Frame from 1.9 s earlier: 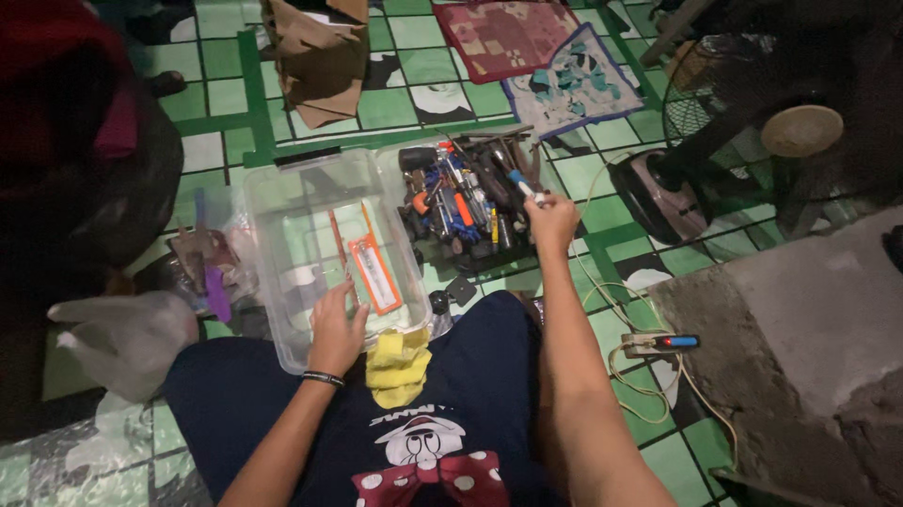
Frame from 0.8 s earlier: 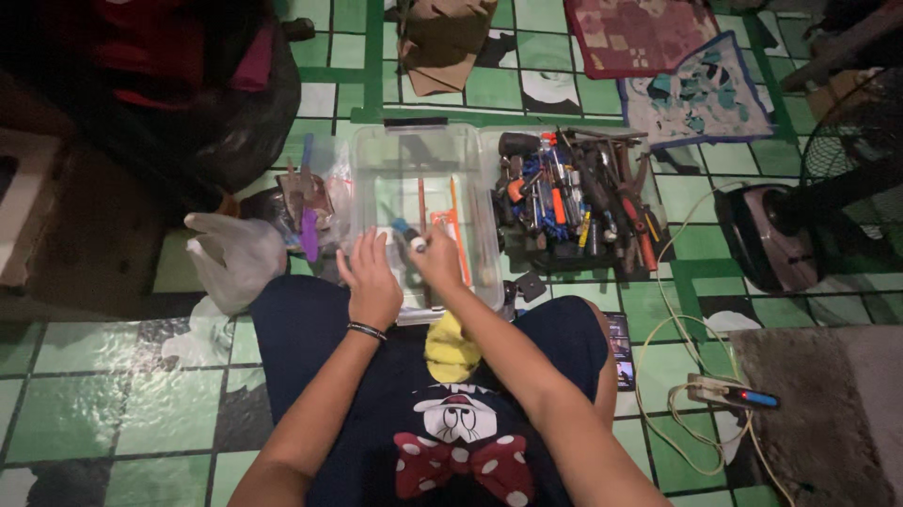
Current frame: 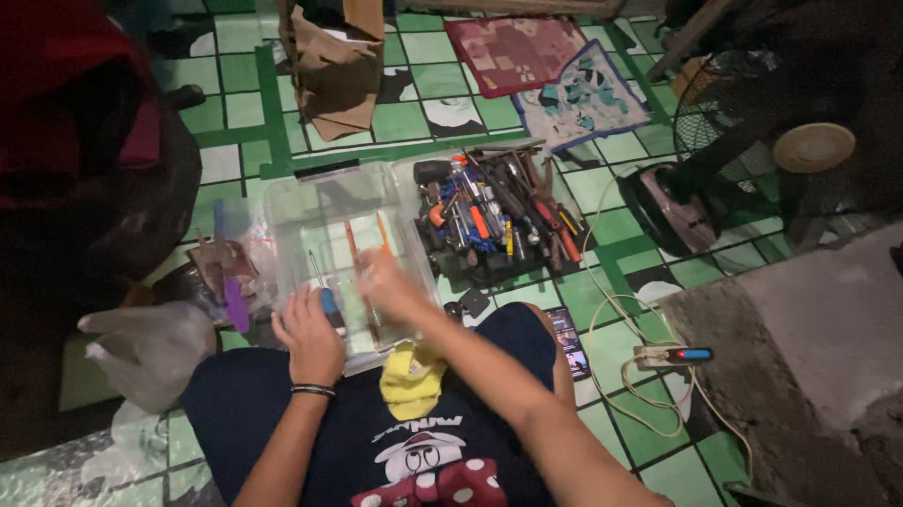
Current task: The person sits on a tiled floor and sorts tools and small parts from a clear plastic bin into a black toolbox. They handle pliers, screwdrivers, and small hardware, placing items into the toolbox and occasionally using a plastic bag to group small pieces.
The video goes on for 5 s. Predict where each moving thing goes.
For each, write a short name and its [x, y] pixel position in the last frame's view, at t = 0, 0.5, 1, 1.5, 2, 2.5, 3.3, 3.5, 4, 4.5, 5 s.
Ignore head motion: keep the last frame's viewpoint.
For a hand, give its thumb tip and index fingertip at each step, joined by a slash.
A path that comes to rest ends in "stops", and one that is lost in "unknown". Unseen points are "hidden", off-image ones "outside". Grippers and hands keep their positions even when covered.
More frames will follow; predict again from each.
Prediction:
dark-handled screwdriver: hidden [516, 202] [514, 192] [373, 268] [341, 294] [350, 310] [368, 285] [356, 284] [325, 283] stops
left hand: [329, 323]/[315, 290] [327, 321]/[316, 289] [325, 325]/[315, 289] [324, 329]/[313, 295] [343, 328]/[343, 307] [342, 328]/[342, 324] [346, 320]/[351, 317] [359, 324]/[362, 308] [335, 310]/[328, 299] [335, 303]/[339, 296] [347, 322]/[341, 312]
right hand: [362, 276]/[362, 258] [513, 217]/[525, 199] [502, 205]/[518, 197] [374, 286]/[384, 285] [350, 331]/[365, 323] [348, 334]/[367, 319] [354, 275]/[362, 266] [351, 277]/[360, 277] [376, 284]/[382, 271] [507, 221]/[518, 206] [541, 203]/[553, 211]

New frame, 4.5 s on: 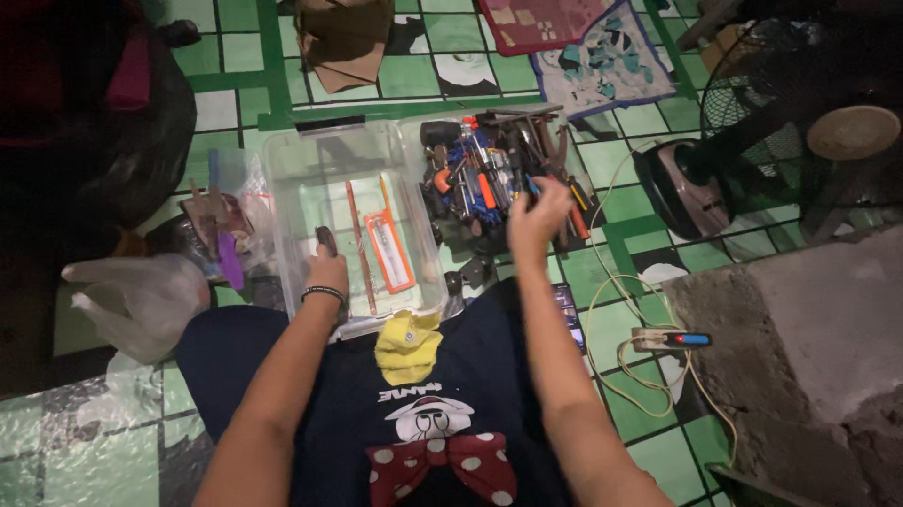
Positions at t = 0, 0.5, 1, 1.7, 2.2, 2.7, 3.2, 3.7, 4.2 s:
ratchet wrench with red and black handle: [553, 184] [551, 178] [553, 174] [561, 141] [383, 218] [348, 241] [338, 258] [340, 258] [346, 254]
left hand: [337, 271]/[341, 264] [349, 292]/[344, 281] [347, 294]/[343, 284] [337, 286]/[339, 282] [333, 284]/[332, 280] [337, 287]/[337, 285] [338, 283]/[334, 281] [342, 276]/[340, 272] [349, 279]/[355, 260]
right hand: [523, 196]/[537, 180] [557, 178]/[569, 186] [552, 173]/[564, 183] [570, 173]/[579, 182] [417, 242]/[413, 255] [357, 260]/[374, 256] [358, 313]/[358, 295] [356, 316]/[355, 305] [353, 273]/[356, 258]

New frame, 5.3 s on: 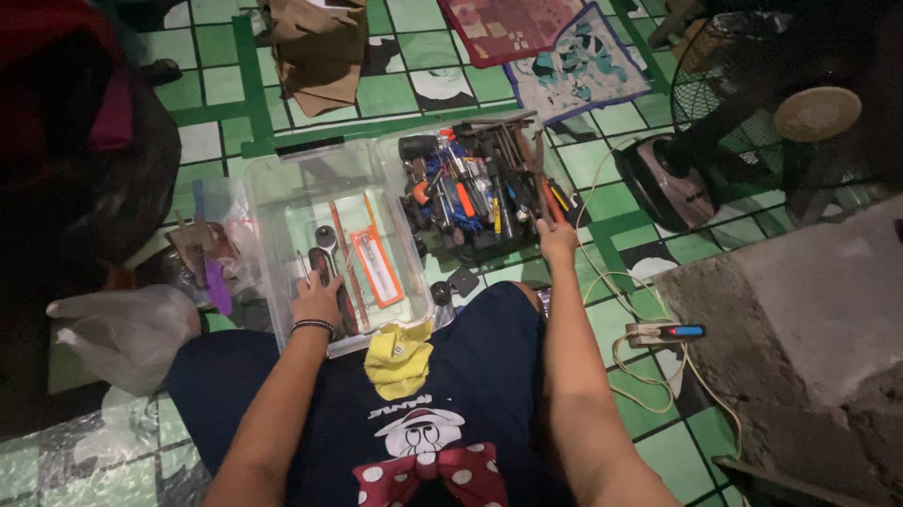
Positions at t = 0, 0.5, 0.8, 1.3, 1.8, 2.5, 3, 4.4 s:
long rusty pliers: [538, 172] [535, 173] [566, 134] [371, 198] [359, 241] [356, 244] [346, 250] [346, 250]
left hand: [333, 306]/[342, 278] [331, 308]/[339, 280] [331, 304]/[337, 280] [347, 313]/[336, 284] [350, 314]/[338, 287] [351, 311]/[341, 281] [347, 309]/[337, 278] [438, 303]/[411, 258]
right hand: [536, 218]/[549, 228] [557, 209]/[544, 216] [569, 207]/[559, 207] [416, 249]/[410, 259] [384, 269]/[387, 276] [379, 307]/[388, 302] [402, 250]/[403, 236] [530, 179]/[524, 185]

